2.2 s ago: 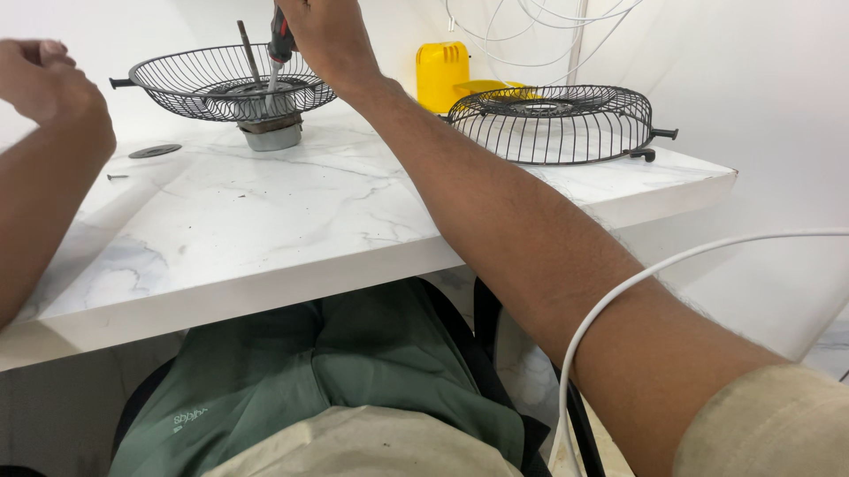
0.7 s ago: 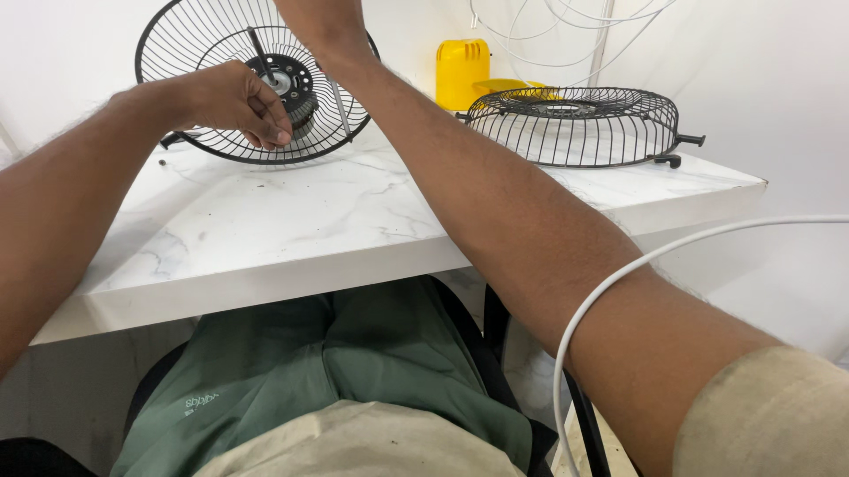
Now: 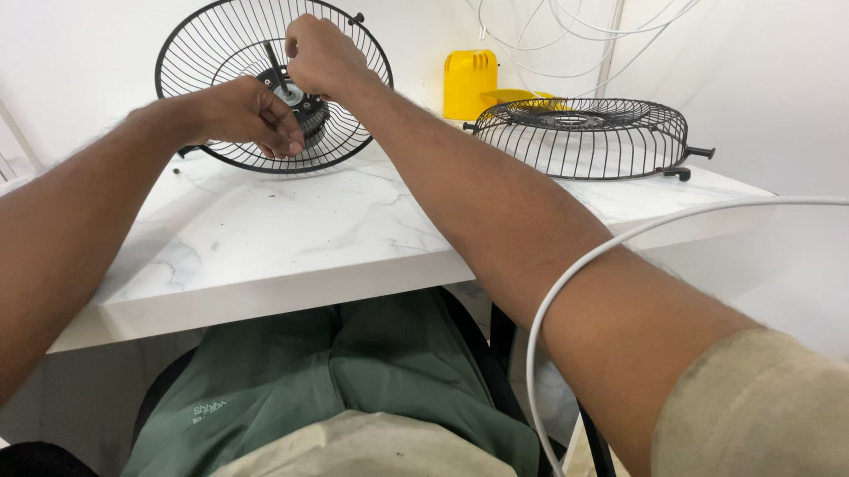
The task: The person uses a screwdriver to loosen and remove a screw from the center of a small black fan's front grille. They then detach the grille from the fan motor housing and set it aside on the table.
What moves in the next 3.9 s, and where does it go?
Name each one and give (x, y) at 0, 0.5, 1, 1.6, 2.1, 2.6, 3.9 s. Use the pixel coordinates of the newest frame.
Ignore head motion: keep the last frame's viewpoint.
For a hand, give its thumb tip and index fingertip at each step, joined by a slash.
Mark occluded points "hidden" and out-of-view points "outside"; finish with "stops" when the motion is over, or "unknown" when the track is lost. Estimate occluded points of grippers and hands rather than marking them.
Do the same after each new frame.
left hand: (292, 154)/(293, 151) (246, 103)/(244, 97) (252, 107)/(254, 96) (266, 109)/(267, 98) (265, 110)/(262, 98) (267, 109)/(255, 99) (266, 107)/(256, 95)
right hand: (305, 64)/(291, 44) (310, 151)/(306, 93) (308, 149)/(309, 95) stops

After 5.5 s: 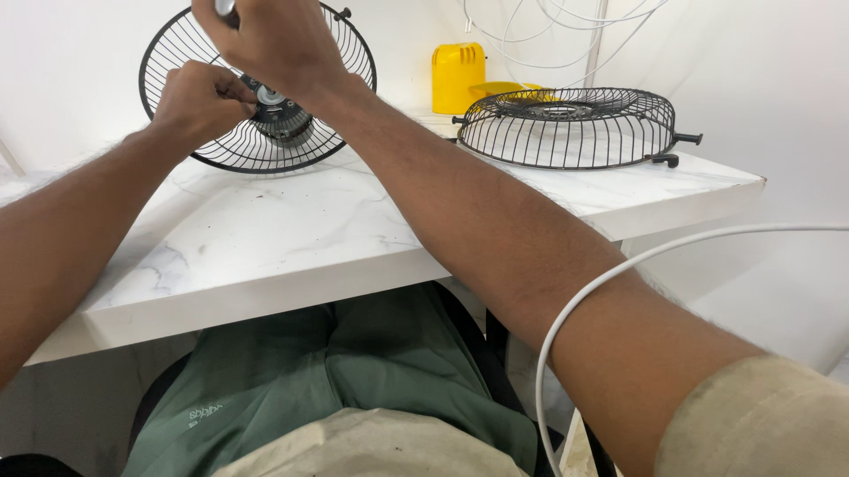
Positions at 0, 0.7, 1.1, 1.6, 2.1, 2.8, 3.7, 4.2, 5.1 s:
black wire fan grille with motor: (265, 87) (267, 86) (265, 86) (265, 86) (263, 88) (264, 88) (267, 86) (273, 81) (282, 80)
black and red screwdriver: (232, 27) hidden hidden (273, 88) (272, 87) (238, 35) (219, 41) (245, 44) (268, 38)
left hand: (245, 112)/(247, 104) (257, 107)/(242, 105) (218, 101)/(247, 102) (225, 102)/(244, 103) (223, 104)/(241, 106) (225, 107)/(243, 108) (248, 122)/(251, 108) (287, 130)/(263, 114) (281, 122)/(287, 107)
right hand: (208, 8)/(222, 16) (263, 8)/(279, 32) unknown

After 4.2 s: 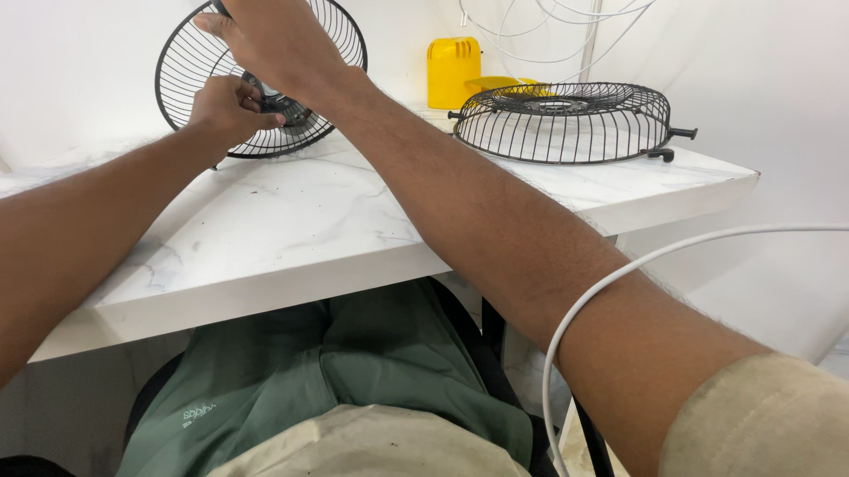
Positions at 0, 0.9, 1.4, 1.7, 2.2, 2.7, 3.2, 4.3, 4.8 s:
black wire fan grille with motor: (265, 76) (275, 74) (280, 78) (273, 79) (279, 79) (286, 75) (278, 77) (286, 77) (285, 79)
black and red screwdriver: (236, 37) (260, 30) (251, 35) (262, 47) (275, 46) (276, 44) (281, 48) stops
left hand: (280, 125)/(256, 108) (274, 117)/(280, 102) (268, 124)/(284, 115) (268, 130)/(273, 109) (231, 112)/(240, 126) (260, 128)/(205, 110) (323, 154)/(310, 146) (320, 150)/(326, 143) (312, 147)/(321, 142)
right hand: (202, 21)/(223, 19) (258, 26)/outside (225, 29)/outside (238, 33)/outside (250, 18)/outside (256, 32)/(265, 1) (265, 36)/(272, 10) (263, 22)/outside (273, 30)/(268, 5)

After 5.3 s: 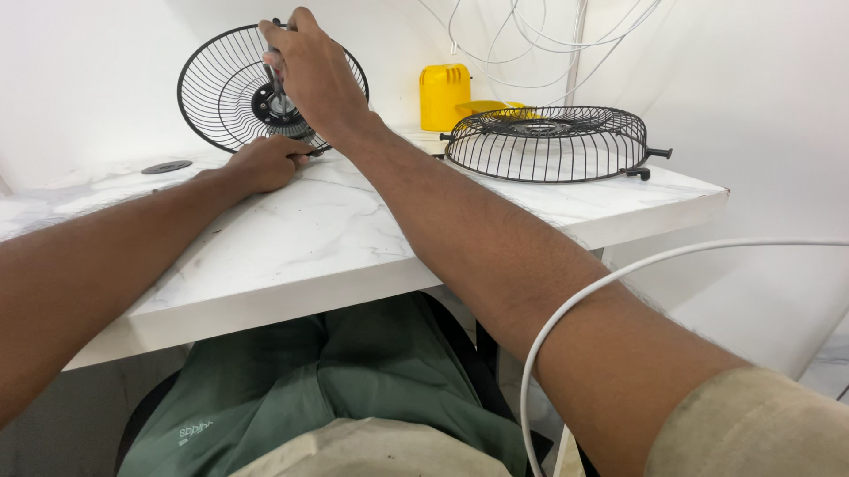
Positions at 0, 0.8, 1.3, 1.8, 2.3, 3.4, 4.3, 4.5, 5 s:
black and red screwdriver: (277, 72) (273, 73) (276, 74) (276, 67) (274, 71) (262, 58) (251, 72) (229, 65) (219, 69)
left hand: (302, 159)/(313, 152) (301, 159)/(312, 151) (302, 161)/(312, 153) (302, 163)/(315, 157) (293, 163)/(308, 157) (302, 162)/(299, 158) (262, 90)/(239, 63) (249, 76)/(225, 67) (241, 79)/(216, 78)
right hand: (270, 55)/(267, 26) (266, 70)/(270, 40) (282, 75)/(261, 29) (252, 58)/(274, 42) (250, 53)/(262, 42) (270, 73)/(238, 27) (234, 82)/(247, 66) (242, 65)/(266, 60) (313, 116)/(320, 108)

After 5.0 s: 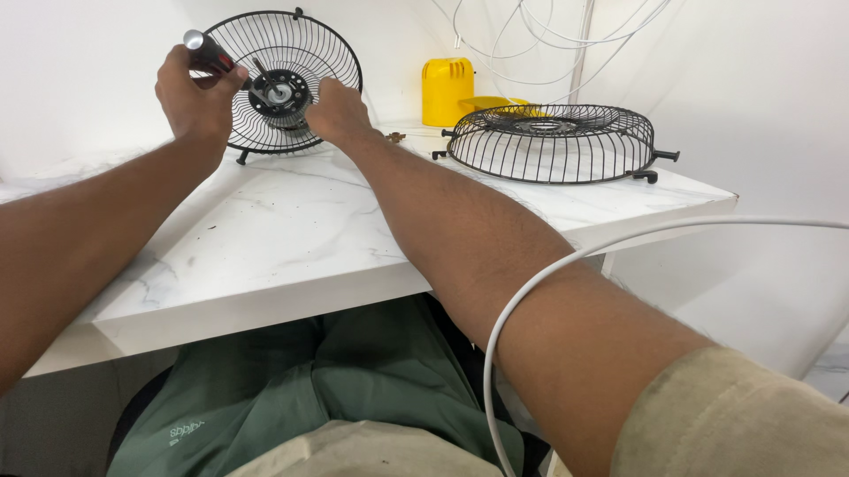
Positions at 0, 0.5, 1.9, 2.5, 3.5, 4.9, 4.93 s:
black wire fan grille with motor: (279, 86) (283, 88) (270, 84) (227, 88) stops
black and red screwdriver: (220, 61) (216, 75) (276, 60) (283, 70) (284, 70) (286, 79) (287, 79)
left hand: (242, 72)/(218, 70) (235, 84)/(218, 77) (230, 130)/(224, 122) (217, 134)/(211, 123) (242, 133)/(235, 121) (235, 133)/(228, 124) (235, 134)/(228, 124)
right hand: (316, 110)/(322, 103) (339, 129)/(370, 118) (265, 38)/(276, 34) (285, 39)/(303, 46) (292, 26)/(302, 10) (300, 48)/(328, 53) (303, 50)/(330, 58)

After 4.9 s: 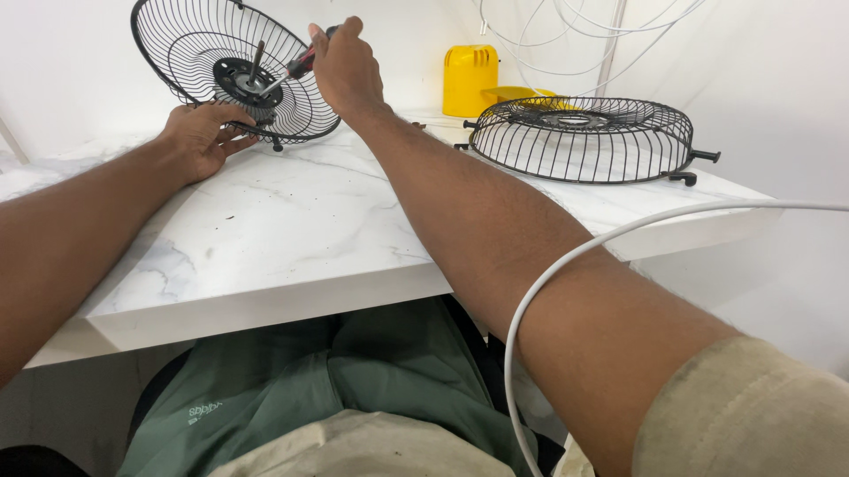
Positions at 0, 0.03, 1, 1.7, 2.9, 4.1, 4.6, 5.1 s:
black and red screwdriver: (300, 64) (301, 64) (299, 63) (287, 57) (290, 67) (281, 61) stops
left hand: (248, 118)/(241, 109) (248, 119)/(241, 109) (246, 120)/(238, 109) (253, 123)/(242, 120) (249, 125)/(209, 114) (247, 124)/(212, 118) (248, 124)/(224, 119) (247, 122)/(219, 119)
right hand: (314, 32)/(343, 38) (318, 35)/(345, 43) (297, 38)/(324, 44) (271, 47)/(297, 37) (278, 41)/(312, 48) (282, 46)/(295, 23) (277, 47)/(295, 26) (287, 48)/(294, 22)

